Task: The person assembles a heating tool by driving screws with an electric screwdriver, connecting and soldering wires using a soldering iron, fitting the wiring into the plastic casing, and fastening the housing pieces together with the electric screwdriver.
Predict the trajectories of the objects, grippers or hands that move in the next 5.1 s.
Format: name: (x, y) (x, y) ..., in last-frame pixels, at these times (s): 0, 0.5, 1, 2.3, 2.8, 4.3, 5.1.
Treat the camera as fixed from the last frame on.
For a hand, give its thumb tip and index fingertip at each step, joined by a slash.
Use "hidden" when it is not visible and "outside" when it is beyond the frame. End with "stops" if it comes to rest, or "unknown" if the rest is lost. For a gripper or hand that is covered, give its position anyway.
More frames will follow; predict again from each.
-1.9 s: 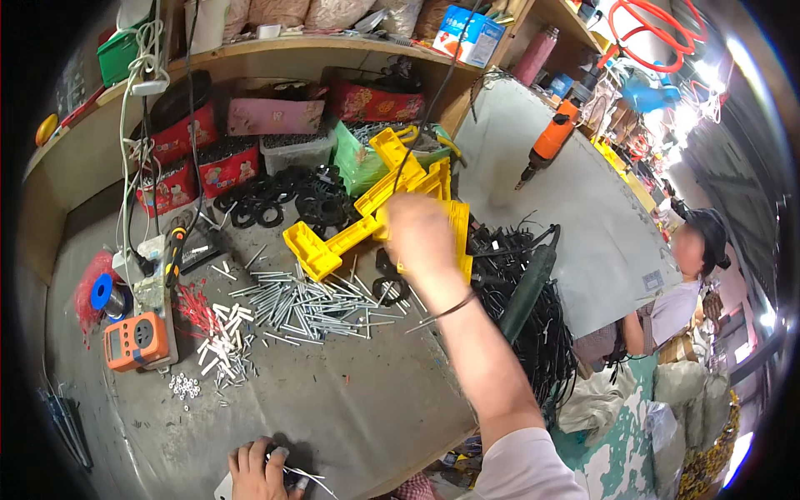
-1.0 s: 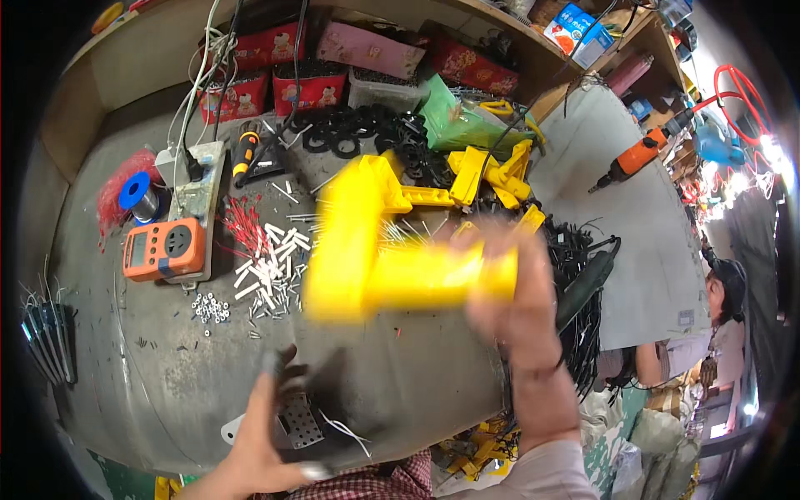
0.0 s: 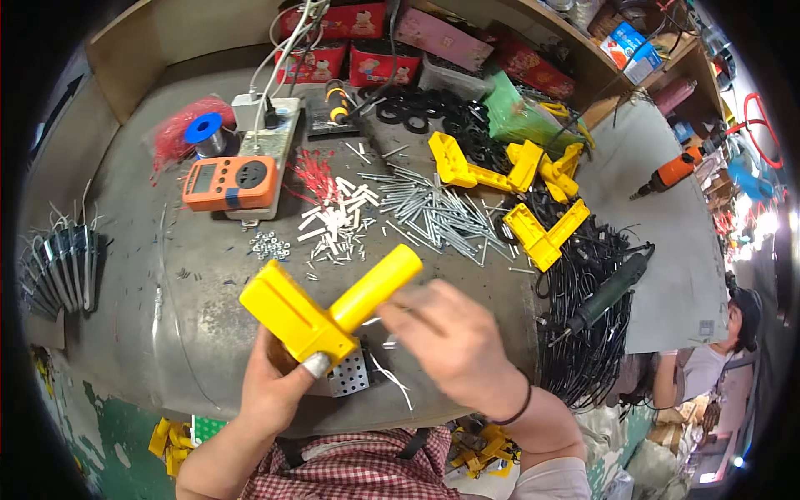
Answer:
yellow plastic housing half: (328, 312) (317, 323) (328, 341) (400, 341) (386, 369) (380, 367) (377, 369)
metal heating plate with perforated guard: (344, 372) (344, 372) (344, 372) (312, 371) (303, 381) (298, 380) (311, 386)
dark green electric screwdriver: (609, 291) (609, 291) (609, 291) (609, 291) (613, 311) (507, 349) (507, 355)
long silver screws: (372, 321) (349, 308) (413, 315) hidden hidden hidden hidden
left hand: (323, 358)/(296, 307) (334, 374)/(319, 317) (333, 371)/(313, 339) (374, 393)/(367, 334) (350, 413)/(343, 352) (259, 290)/(265, 279) (317, 377)/(302, 371)
right hand: (406, 335)/(396, 315) (366, 364)/(347, 343) (405, 321)/(405, 304) (433, 368)/(419, 336) (596, 310)/(612, 291) (555, 331)/(538, 307) (556, 343)/(541, 317)

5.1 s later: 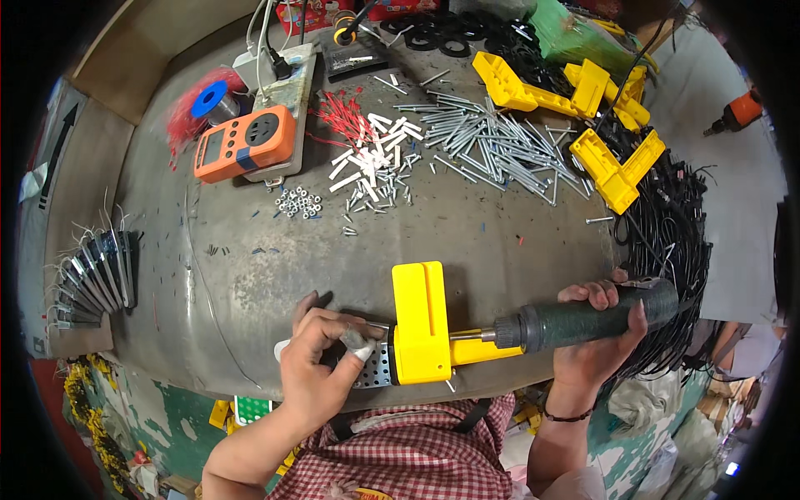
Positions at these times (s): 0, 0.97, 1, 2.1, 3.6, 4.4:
yellow plastic housing half: (431, 335) (433, 333) (434, 333) (438, 311) stops
metal heating plate with perforated guard: (356, 357) (345, 355) (346, 355) (346, 335) (340, 338) (340, 338)
dark green electric screwdriver: (582, 319) (586, 326) (587, 326) (603, 331) (592, 342) (589, 341)
left hand: (363, 347)/(344, 342) (366, 349)/(366, 339) (366, 347)/(366, 337) (398, 346)/(378, 314) (325, 264)/(301, 225) (279, 282)/(289, 263)
right hand: (640, 308)/(623, 273) (647, 316)/(635, 278) (651, 317)/(637, 279) (657, 317)/(643, 279) (643, 329)/(632, 294) (642, 327)/(630, 288)

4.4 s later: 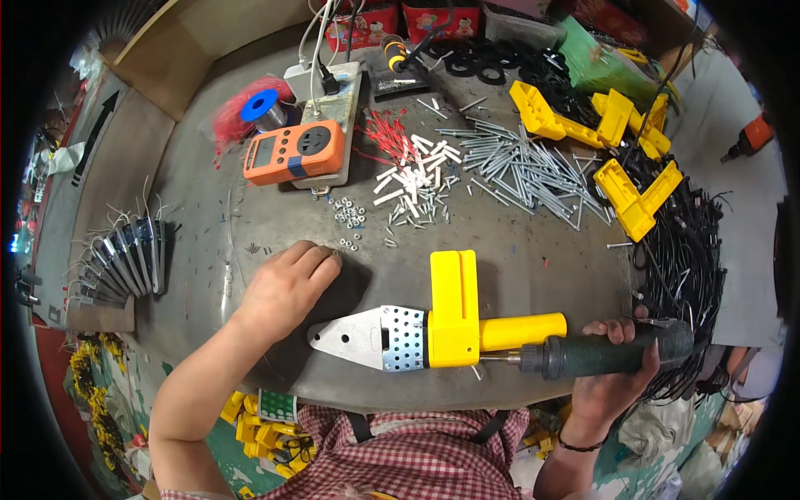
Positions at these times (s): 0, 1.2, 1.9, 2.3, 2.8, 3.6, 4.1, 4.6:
yellow plastic housing half: (465, 322) (456, 328) (444, 324) (391, 285) (425, 338) (440, 384) stops
metal heating plate with perforated guard: (372, 339) (365, 332) (367, 320) (313, 323) (368, 338) (357, 371) stops
dark green electric screwdriver: (602, 352) (595, 359) (643, 309) (704, 227) stops
black power cord: hidden hidden hidden hidden (669, 318) (771, 317) (592, 262) (579, 268)
left hand: (316, 283)/(327, 266) (391, 378)/(398, 362) (370, 360)/(370, 344) (296, 316)/(291, 287) (369, 366)/(358, 303) (571, 447)/(602, 404) (399, 253)/(423, 238) (402, 306)/(399, 282)
right hand: (653, 344)/(643, 307) (649, 352)/(639, 320) (658, 290)/(634, 280) (674, 296)/(674, 290) (695, 326)/(696, 329) (773, 322)/(763, 308) (480, 293)/(481, 263) (457, 319)/(458, 300)

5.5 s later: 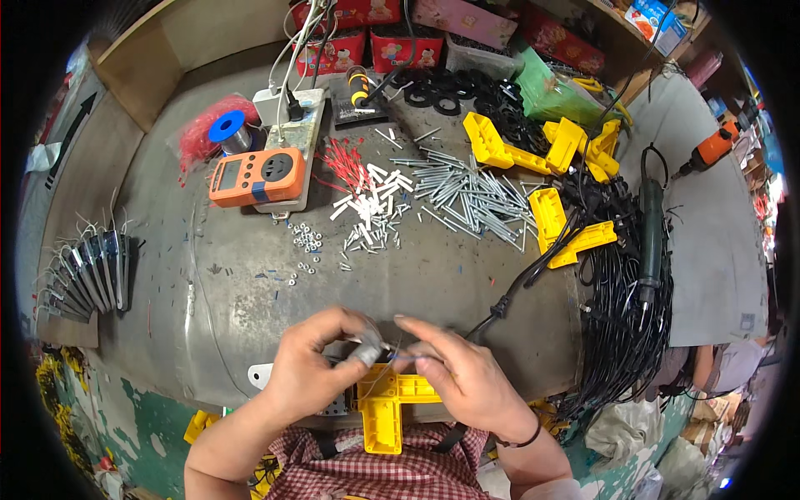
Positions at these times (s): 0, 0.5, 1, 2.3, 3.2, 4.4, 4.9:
black power cord: (512, 295) (517, 297) (525, 302) (514, 297) (543, 317) (562, 298) (578, 368)
white insulating sleeve: (388, 349) (407, 350) (426, 351) (416, 351) hidden (530, 358) hidden
small indicator light with red wires: hidden hidden hidden hidden hidden (386, 298) (410, 309)
left hand: (368, 359)/(367, 339) (405, 366)/(412, 350) (326, 230)/(324, 213) (358, 366)/(378, 340) (318, 184)/(319, 176) (364, 321)/(369, 300) (336, 305)/(353, 285)
right hand: (411, 369)/(404, 320) (431, 361)/(422, 300) (441, 352)/(433, 344) (428, 352)/(421, 322) outside (539, 349)/(515, 342) outside/(536, 497)

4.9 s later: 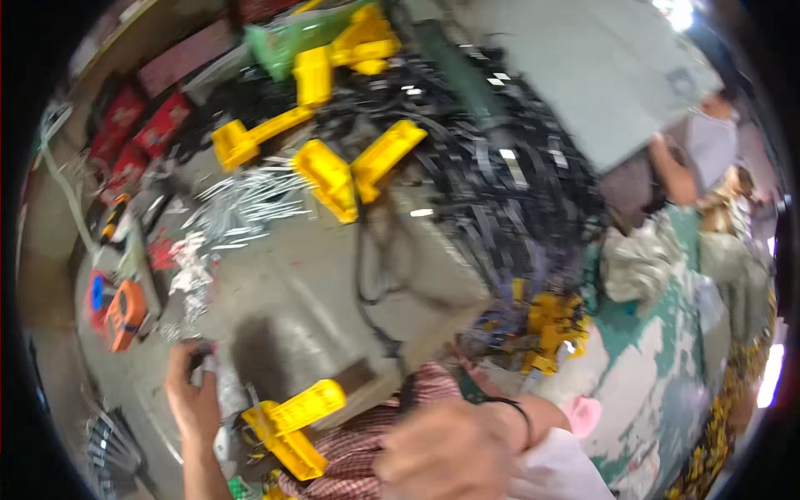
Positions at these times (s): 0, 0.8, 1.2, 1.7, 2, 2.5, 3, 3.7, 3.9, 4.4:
black power cord: (375, 319) (320, 274) (247, 297) (276, 286) (285, 303) (248, 319) (230, 313) (237, 296) (237, 302) (247, 294)
white insulating sleeve: hidden hidden (317, 355) (293, 390) (285, 402) hidden hidden hidden hidden hidden
small indicator light with red wires: (256, 337) (279, 337) (245, 377) (225, 383) (240, 395) (262, 418) hidden hidden hidden (226, 386)
left hand: (213, 370)/(207, 349) (275, 363)/(249, 336) (232, 386)/(205, 366) (226, 401)/(224, 392) (240, 401)/(227, 391) (264, 419)/(248, 410) (260, 416)/(246, 403) (235, 392)/(233, 380) (232, 391)/(221, 368) (226, 390)/(213, 363)
right hand: outside (392, 310)/(389, 274) (266, 357)/(268, 349) (277, 388)/(262, 385) (303, 401)/(302, 391) (264, 397)/(266, 387) (267, 392)/(242, 387) (243, 362)/(247, 353) (237, 364)/(241, 358) (241, 370)/(248, 360)

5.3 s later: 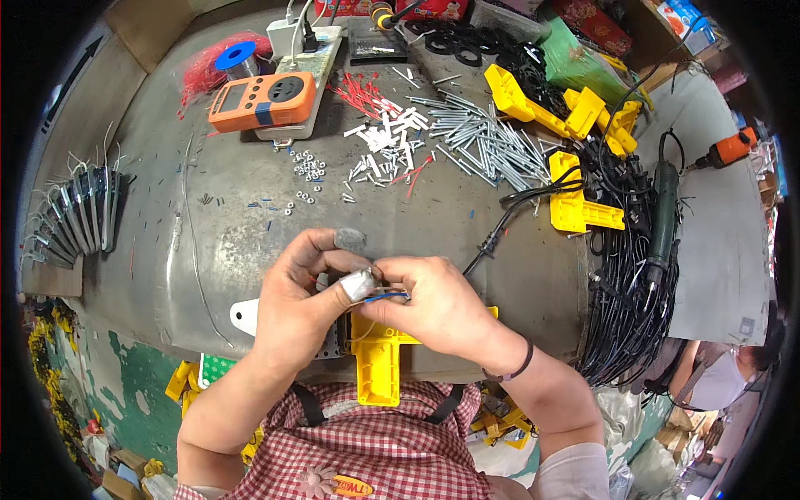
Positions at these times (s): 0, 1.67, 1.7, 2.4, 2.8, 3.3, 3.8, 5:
black power cord: (495, 235) (479, 208) (480, 210) (482, 213) (482, 223) (484, 223) (484, 222) (475, 192)
left hand: (362, 281)/(345, 242) (375, 297)/(378, 264) (375, 297)/(378, 262) (368, 300)/(366, 262) (370, 299)/(371, 271) (374, 301)/(373, 271) (381, 312)/(368, 271) (376, 287)/(343, 231)
right hand: (362, 305)/(367, 285) (401, 298)/(408, 275) (409, 293)/(413, 269) (414, 277)/(414, 274) (401, 290)/(412, 266) (407, 285)/(410, 279) (405, 287)/(406, 283) (406, 281)/(409, 260)

